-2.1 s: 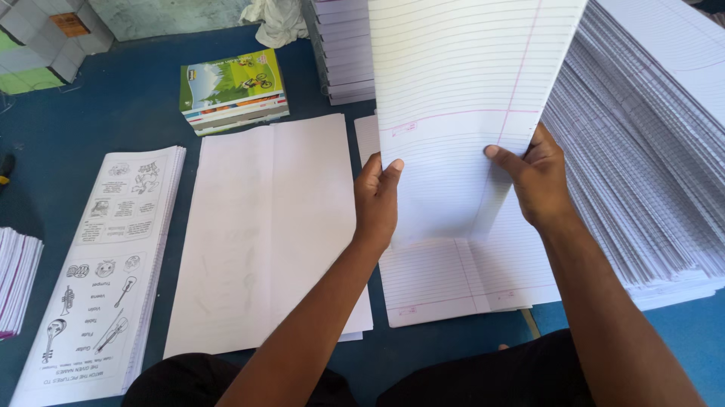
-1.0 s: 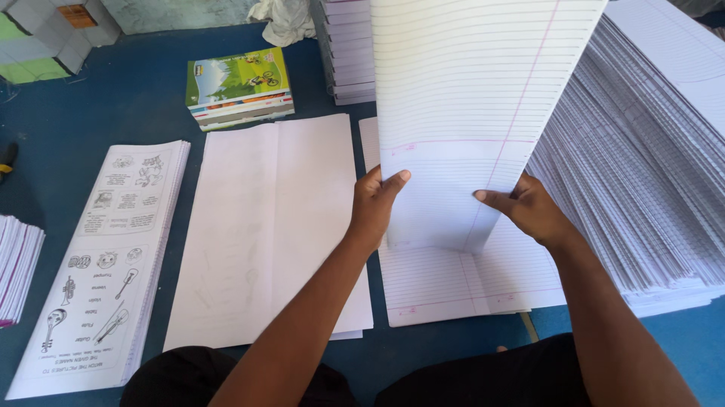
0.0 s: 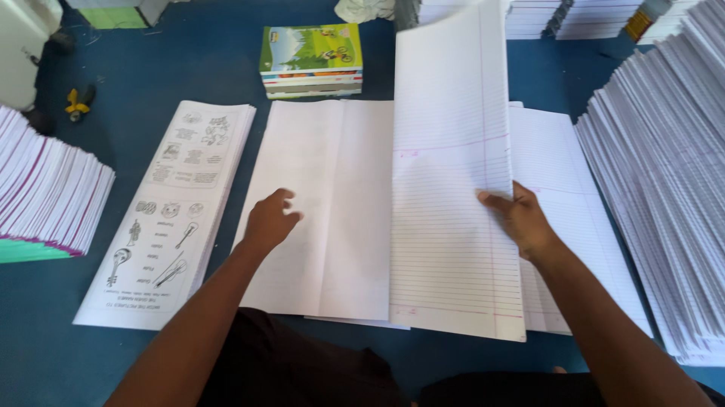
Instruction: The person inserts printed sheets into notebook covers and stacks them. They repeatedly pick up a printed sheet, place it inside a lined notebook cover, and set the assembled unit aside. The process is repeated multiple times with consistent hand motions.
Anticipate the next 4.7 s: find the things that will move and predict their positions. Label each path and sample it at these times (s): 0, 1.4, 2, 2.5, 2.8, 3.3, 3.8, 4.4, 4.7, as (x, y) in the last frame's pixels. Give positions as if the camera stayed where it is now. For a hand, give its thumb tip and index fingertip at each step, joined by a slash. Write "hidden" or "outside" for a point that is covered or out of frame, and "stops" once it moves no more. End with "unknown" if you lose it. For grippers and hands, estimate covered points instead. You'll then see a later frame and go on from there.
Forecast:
folded bundle of lined pages: (452, 164) (380, 196) (379, 195) (377, 196) (384, 195) hidden hidden hidden hidden
printed sheet with instrument pictures: (331, 203) (305, 195) (304, 197) (296, 191) (322, 187) (375, 191) stops
left hand: (304, 215)/(292, 195) (301, 256)/(265, 226) (277, 227)/(258, 220) (273, 202)/(280, 200) (321, 201)/(331, 198) (325, 202)/(325, 199) (332, 225)/(339, 229) (338, 227)/(342, 229) (339, 228)/(342, 229)
right hand: (480, 195)/(477, 190) (403, 214)/(408, 213) (402, 214)/(408, 212) (400, 212)/(405, 209) (402, 211)/(407, 208) (407, 215)/(406, 203) (409, 212)/(408, 203) (407, 207)/(404, 199) (407, 205)/(405, 199)

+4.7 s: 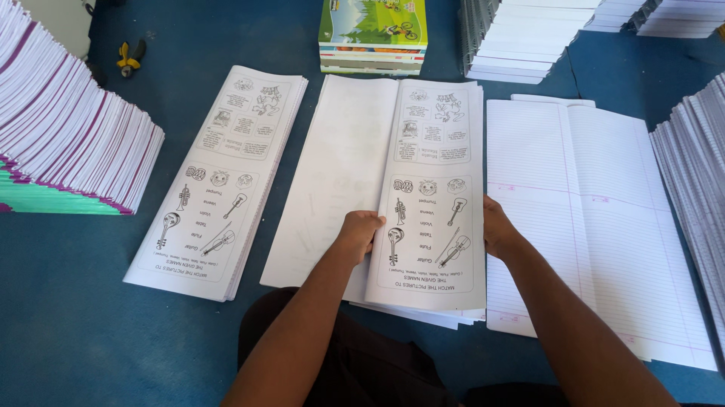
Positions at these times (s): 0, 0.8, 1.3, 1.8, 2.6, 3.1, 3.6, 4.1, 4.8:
printed sheet with instrument pictures: (433, 187) (436, 188) (444, 181) (438, 192) (438, 194) (450, 182) (474, 103) (491, 96) (476, 107)
left hand: (384, 220)/(385, 220) (395, 215)/(399, 219) (399, 210)/(405, 215) (400, 225)/(399, 228) (395, 225)/(395, 231) (400, 204)/(402, 210) (414, 137)/(418, 137) (415, 141)/(420, 133) (410, 155)/(410, 147)
right hand: (460, 204)/(457, 197) (507, 195)/(484, 219) (502, 206)/(482, 217) (459, 236)/(461, 228) (461, 217)/(463, 219) (475, 212)/(473, 207) (500, 161)/(499, 146) (522, 135)/(534, 118) (505, 150)/(515, 132)

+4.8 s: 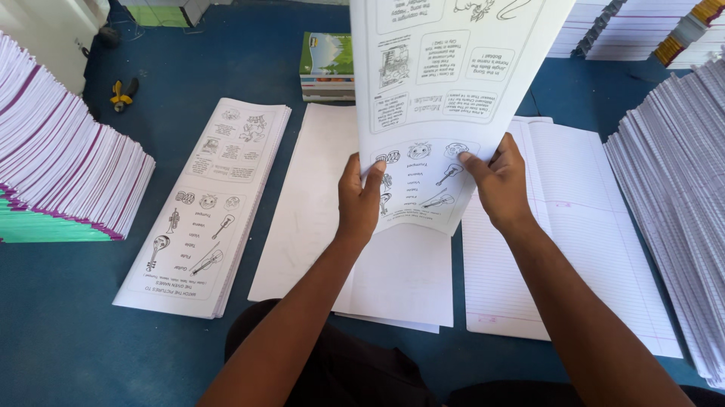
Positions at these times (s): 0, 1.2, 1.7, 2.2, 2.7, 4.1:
printed sheet with instrument pictures: (436, 119) (375, 94) (246, 129) (216, 177) (214, 190) (218, 194)
left hand: (381, 163)/(382, 156) (321, 137)/(322, 136) (199, 162)/(197, 158) (168, 201)/(165, 197) (171, 214)/(164, 211) (185, 205)/(165, 190)
right hand: (465, 155)/(472, 138) (402, 151)/(401, 141) (274, 178)/(275, 171) (228, 210)/(235, 208) (225, 216)/(235, 215) (236, 207)/(263, 185)

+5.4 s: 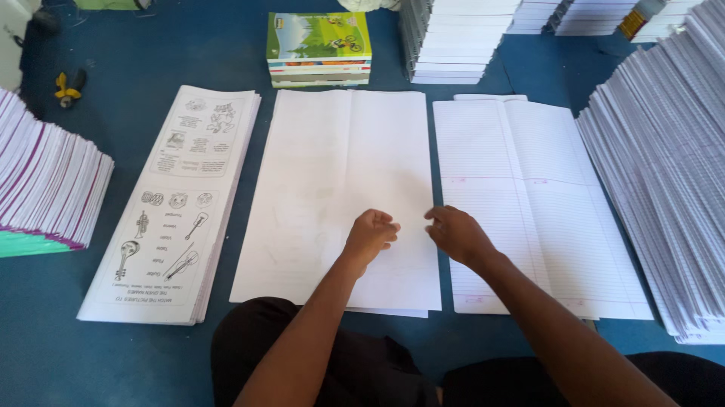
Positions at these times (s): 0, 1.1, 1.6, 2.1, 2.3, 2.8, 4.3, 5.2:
left hand: (399, 225)/(392, 220) (458, 264)/(457, 258) (457, 261)/(452, 249) (462, 251)/(456, 258) (469, 264)/(465, 277) (466, 270)/(464, 278) (469, 268)/(467, 276) (471, 269)/(465, 268)
right hand: (429, 227)/(430, 218) (467, 277)/(476, 258) (475, 269)/(484, 257) (478, 260)/(486, 255) (477, 257)/(481, 259) (601, 177)/(618, 154) outside outside

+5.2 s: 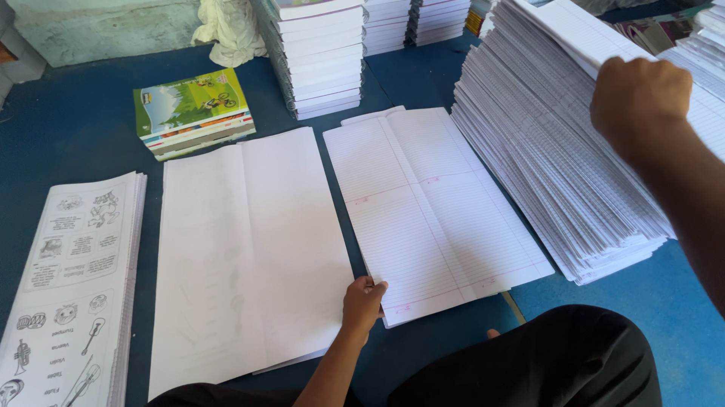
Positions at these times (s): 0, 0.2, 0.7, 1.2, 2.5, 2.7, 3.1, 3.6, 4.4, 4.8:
large lined sheet with pink margins: (423, 203) (423, 202) (411, 209) (407, 201) (423, 194) (441, 192) (451, 196) stops
folded bundle of lined pages: (617, 57) (597, 51) (468, 140) (459, 191) (481, 192) (496, 193) hidden hidden hidden hidden
left hand: (385, 284)/(383, 283) (385, 283)/(383, 282) (364, 278)/(365, 273) (361, 271)/(362, 262) (457, 248)/(449, 238) (491, 248)/(480, 234) (493, 242)/(489, 246) (446, 266)/(440, 262) (417, 249)/(419, 252) (426, 248)/(426, 252)
right hand: (614, 95)/(623, 94) (618, 76)/(628, 53) (495, 141)/(507, 116) (476, 193)/(481, 182) (482, 201)/(483, 194) (483, 204)/(482, 197) (487, 199)/(484, 204) (472, 219)/(482, 217) (470, 214)/(479, 219) (470, 208)/(483, 216)

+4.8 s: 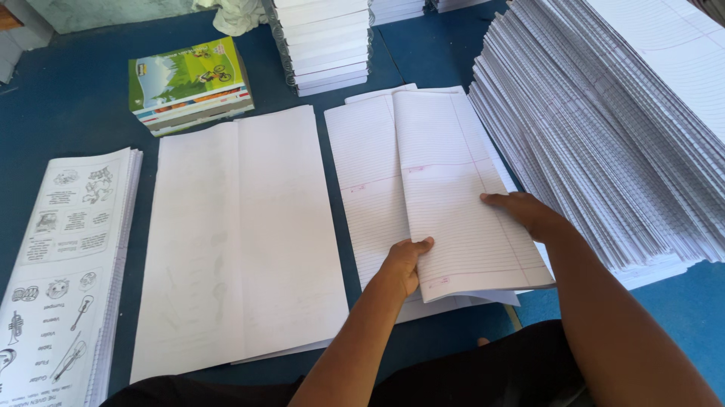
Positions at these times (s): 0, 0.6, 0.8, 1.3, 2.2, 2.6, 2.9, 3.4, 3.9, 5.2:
printed sheet with instrument pictures: (239, 234) (239, 234) (239, 234) (239, 234) (205, 243) (204, 240) (200, 243) (197, 243) (203, 242) (207, 231)
large lined sheet with pink margins: (457, 185) (456, 188) (456, 187) (411, 184) (280, 217) (283, 217) (283, 218) (282, 218) (282, 217) (292, 214)
left hand: (430, 239)/(431, 243) (427, 244)/(424, 245) (419, 242)/(418, 247) (274, 255)/(273, 247) (223, 312)/(171, 278) (220, 309)/(180, 283) (211, 300)/(202, 293) (220, 301)/(176, 286) (210, 296)/(149, 293) (240, 247)/(253, 242)
right hand: (482, 198)/(497, 206) (481, 206)/(493, 210) (478, 205)/(488, 200) (434, 208)/(444, 198) (308, 241)/(315, 231) (309, 243)/(320, 235) (310, 245)/(323, 234) (309, 245)/(324, 237) (308, 244)/(324, 237) (307, 238)/(316, 233)

